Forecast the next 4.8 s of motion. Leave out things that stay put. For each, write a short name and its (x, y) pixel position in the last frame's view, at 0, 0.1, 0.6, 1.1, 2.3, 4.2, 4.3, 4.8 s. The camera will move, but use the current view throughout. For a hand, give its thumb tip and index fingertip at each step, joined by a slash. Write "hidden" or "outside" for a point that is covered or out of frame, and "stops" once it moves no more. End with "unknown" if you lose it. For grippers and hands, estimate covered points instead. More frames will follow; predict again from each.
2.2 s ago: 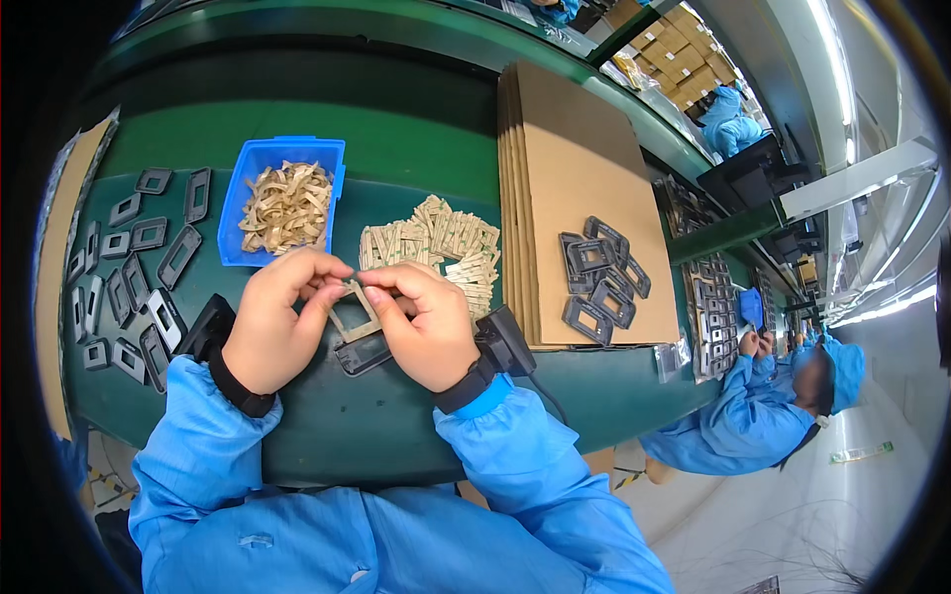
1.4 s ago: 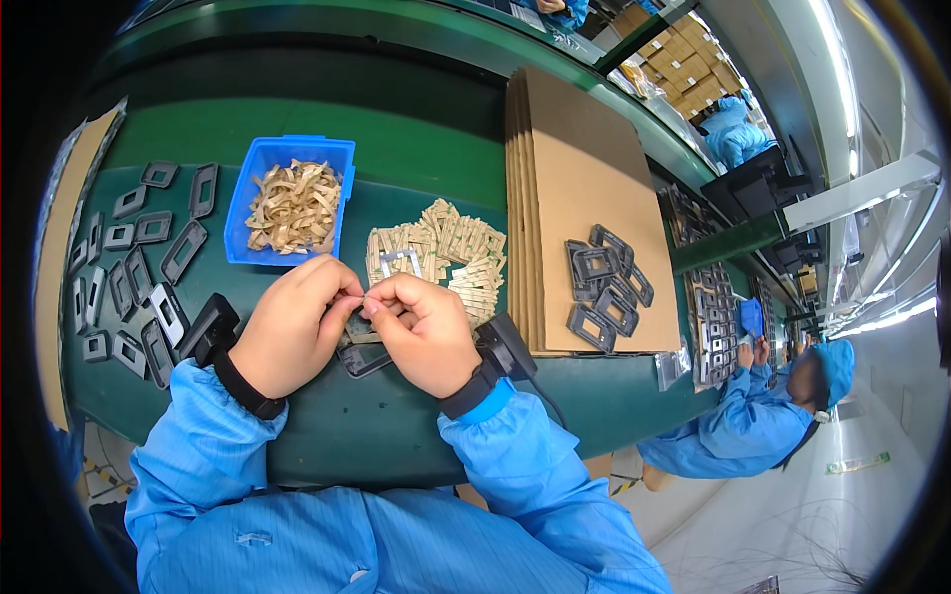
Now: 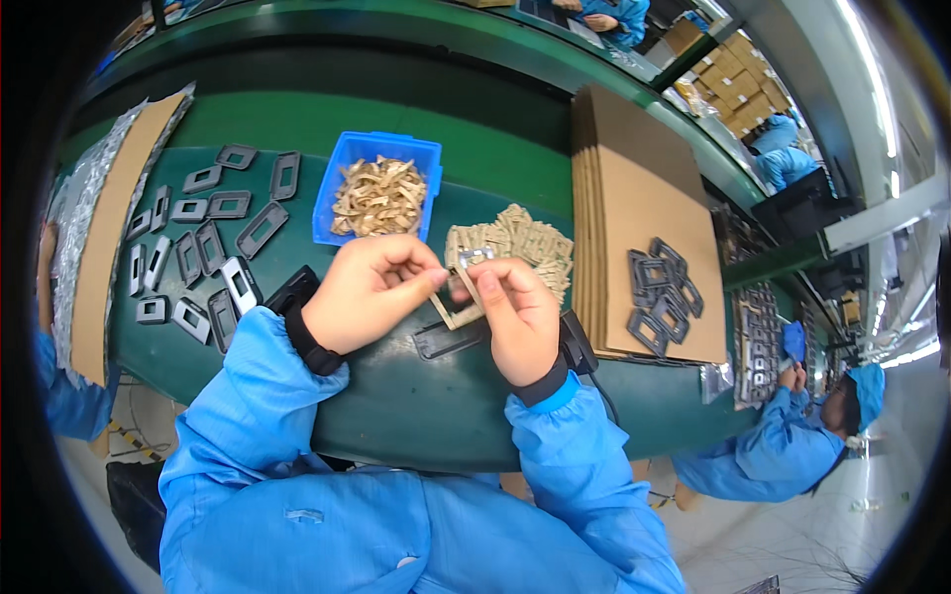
thin adhesive frame with tan backing: (458, 298) (455, 292) (477, 316) (476, 324) (481, 340) (399, 499) (399, 499) (377, 475)
dark gray plastic casing with logo: (654, 273) (654, 273) (656, 273) (671, 328) (652, 428) (527, 317) (527, 318) (509, 307)
left hand: (436, 279)/(431, 281) (433, 272)/(430, 274) (456, 293)/(455, 295) (455, 301)/(458, 298) (457, 315)/(470, 307) (405, 506)/(509, 302) (403, 506)/(508, 302) (349, 467)/(484, 287)
right hand: (480, 277)/(469, 275) (527, 275)/(537, 260) (640, 288)/(687, 261) (621, 361)/(729, 323) (564, 456)/(700, 432) (490, 334)/(569, 285) (489, 335)/(568, 286) (473, 325)/(530, 260)

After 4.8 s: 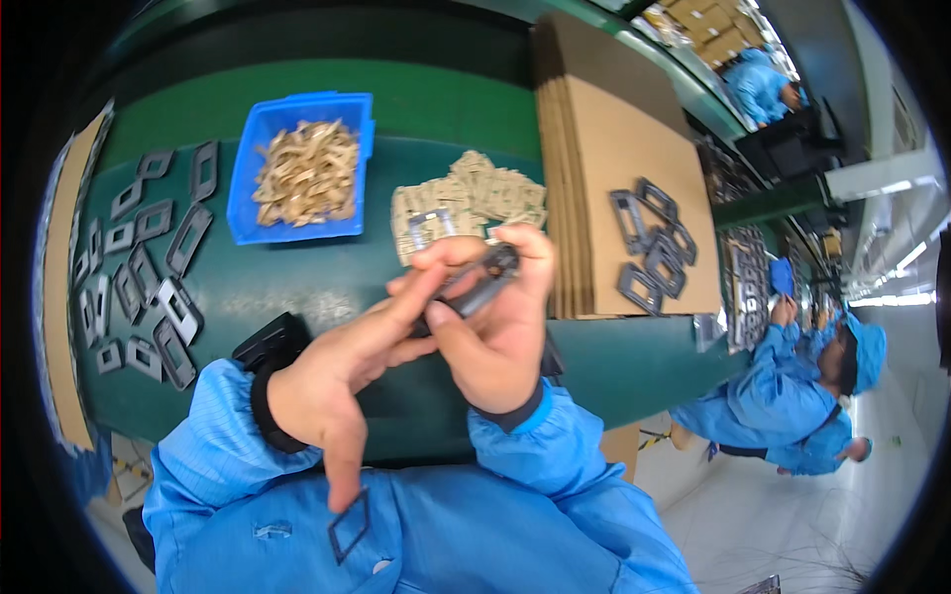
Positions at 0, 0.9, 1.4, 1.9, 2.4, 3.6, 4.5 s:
thin adhesive frame with tan backing: (349, 526) (312, 428) (402, 304) (419, 277) (419, 272) (467, 273) (421, 278)
dark gray plastic casing with logo: (473, 288) (553, 295) (689, 267) (699, 282) stops
left hand: (320, 513)/(437, 266) (314, 396)/(408, 255) (374, 274)/(371, 280) (388, 267)/(391, 267) (353, 249)/(373, 255) (422, 329)/(427, 308) (393, 286)/(386, 280)
right hand: (432, 312)/(493, 225) (549, 295)/(599, 265) (701, 266)/(722, 263) (434, 288)/(435, 267) (438, 281)/(437, 269) (438, 307)/(444, 268) (432, 291)/(409, 267)

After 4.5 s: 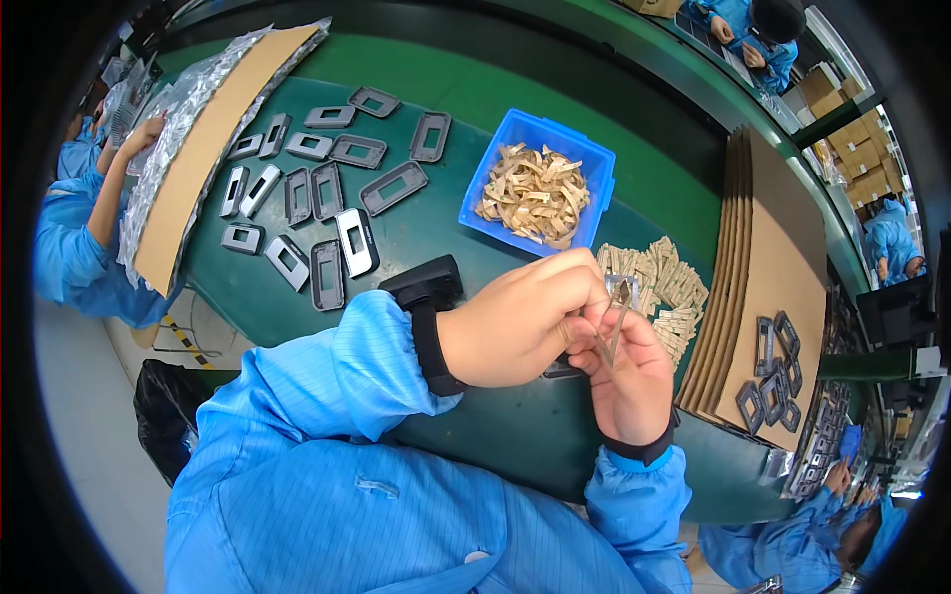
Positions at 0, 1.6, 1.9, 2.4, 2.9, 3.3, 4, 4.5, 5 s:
thin adhesive frame with tan backing: (612, 327) (616, 416) (614, 415) (605, 397) (615, 380) (616, 368) (635, 334) (668, 303) (644, 308)
left hand: (588, 323)/(590, 316) (593, 388)/(589, 378) (593, 386)/(589, 376) (590, 368)/(587, 368) (599, 358)/(598, 353) (597, 349)/(597, 344) (570, 296)/(573, 289) (511, 177)/(523, 163) (514, 183)/(518, 168)
right hand: (615, 341)/(600, 313) (590, 378)/(601, 372) (589, 376)/(599, 370) (579, 362)/(596, 361) (604, 351)/(611, 344) (606, 347)/(614, 335) (637, 330)/(652, 330) (657, 331)/(663, 329) (641, 331)/(651, 327)

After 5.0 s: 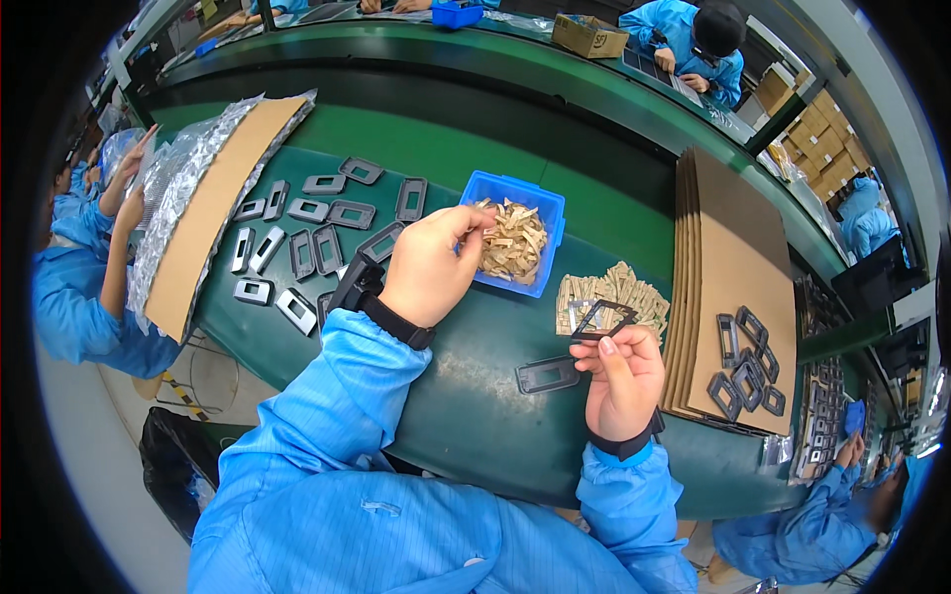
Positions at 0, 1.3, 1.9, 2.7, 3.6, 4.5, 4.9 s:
thin adhesive frame with tan backing: (603, 322) (539, 379) (538, 376) (536, 372) (532, 360) (517, 361) (517, 364)
dark gray plastic casing with window: (547, 374) (547, 374) (539, 371) (537, 368) (535, 357) (518, 360) (517, 362)
left hand: (483, 232)/(486, 219) (508, 397)/(525, 331) (502, 394)/(523, 359) (499, 397)/(521, 365) (500, 396)/(511, 378) (511, 326)/(515, 322) (518, 330)/(518, 326)
right hand: (604, 341)/(612, 337) (564, 383)/(571, 369) (566, 383)/(572, 369) (564, 379)/(570, 362) (588, 363)/(592, 347) (547, 344)/(551, 349) (543, 339)/(549, 349)

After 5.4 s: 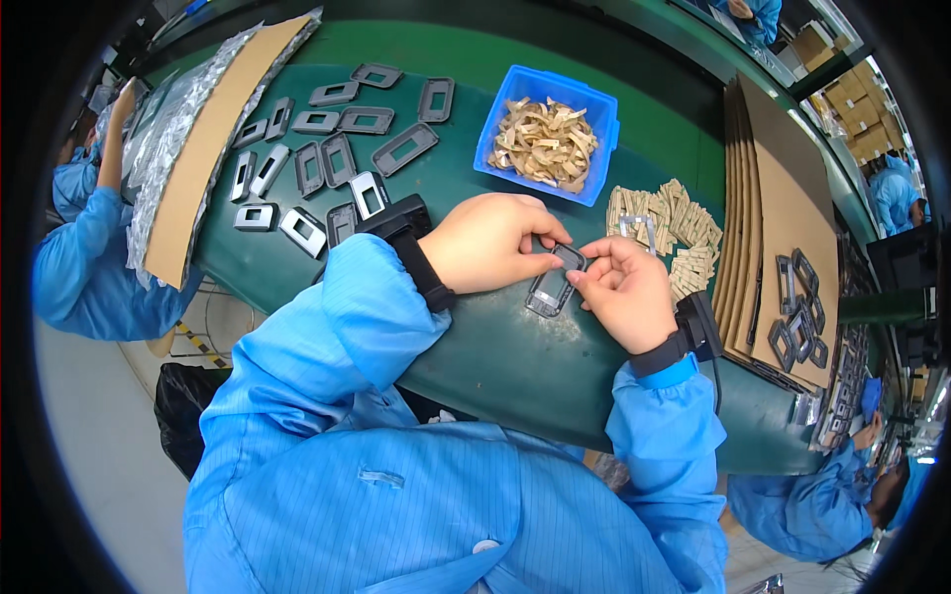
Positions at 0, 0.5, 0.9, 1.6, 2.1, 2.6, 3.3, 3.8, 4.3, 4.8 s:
thin adhesive frame with tan backing: (553, 284) (555, 276) (613, 252) (610, 246) (617, 245) (611, 243) (636, 231) (630, 228) (631, 240) (637, 281)
dark gray plastic casing with window: (554, 281) (555, 275) (613, 254) (610, 251) (614, 247) (608, 245) (636, 231) (630, 228) (631, 240) (637, 281)
tan backing paper strip: hidden hidden hidden (609, 235) (624, 237) (616, 233) (560, 106) hidden hidden hidden
left hand: (554, 261)/(556, 246) (565, 263)/(571, 229) (602, 240)/(619, 224) (594, 244)/(616, 227) (597, 219)/(597, 201) (592, 211)/(593, 195) (545, 128)/(545, 112) (594, 213)/(602, 202) (535, 132)/(543, 118) (615, 287)/(634, 254)
right hand: (574, 271)/(582, 265) (577, 256)/(585, 260) (623, 242)/(624, 229) (623, 251)/(625, 232) (601, 286)/(627, 254) (591, 296)/(623, 249) (615, 273)/(654, 228) (608, 275)/(647, 229) (656, 256)/(652, 226) (652, 281)/(642, 264)

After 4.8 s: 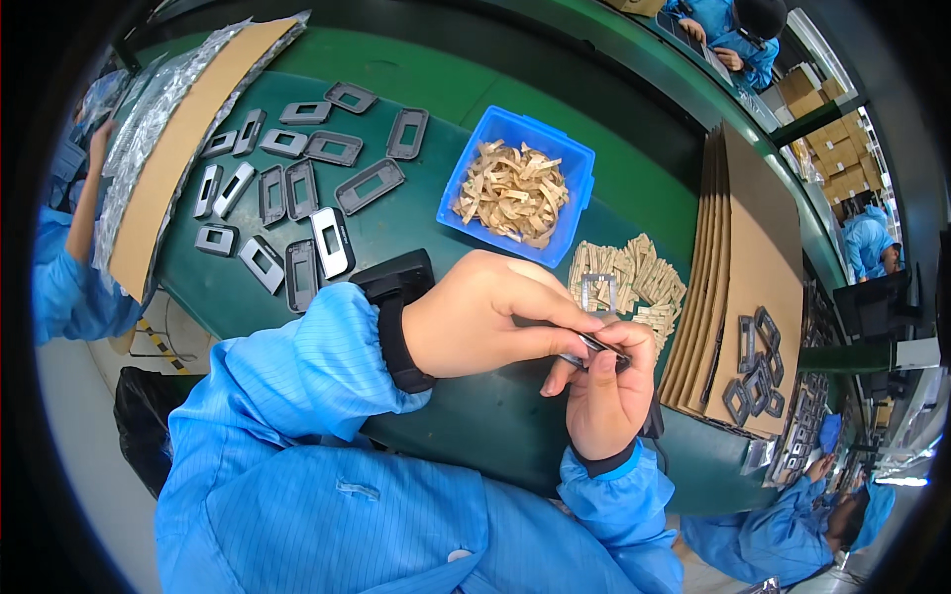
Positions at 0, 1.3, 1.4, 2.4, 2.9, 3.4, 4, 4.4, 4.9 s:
thin adhesive frame with tan backing: (594, 350) (579, 350) (578, 350) (578, 347) (602, 341) (579, 341) (582, 311) (573, 313) (588, 297)
dark gray plastic casing with window: (594, 350) (579, 350) (578, 350) (578, 347) (605, 343) (574, 345) (582, 312) (572, 314) (588, 297)
left hand: (572, 356)/(594, 326) (567, 340)/(582, 327) (567, 338)/(583, 327) (554, 327)/(586, 319) (558, 343)/(577, 336) (568, 320)/(576, 304) (564, 301)/(569, 282) (554, 291)/(563, 275) (562, 327)/(575, 310)
right hand: (610, 352)/(602, 331) (621, 351)/(600, 335) (621, 351)/(599, 335) (633, 333)/(602, 325) (607, 323)/(617, 297) (570, 336)/(587, 307) (605, 323)/(602, 295) (562, 350)/(587, 290) (560, 340)/(598, 289)

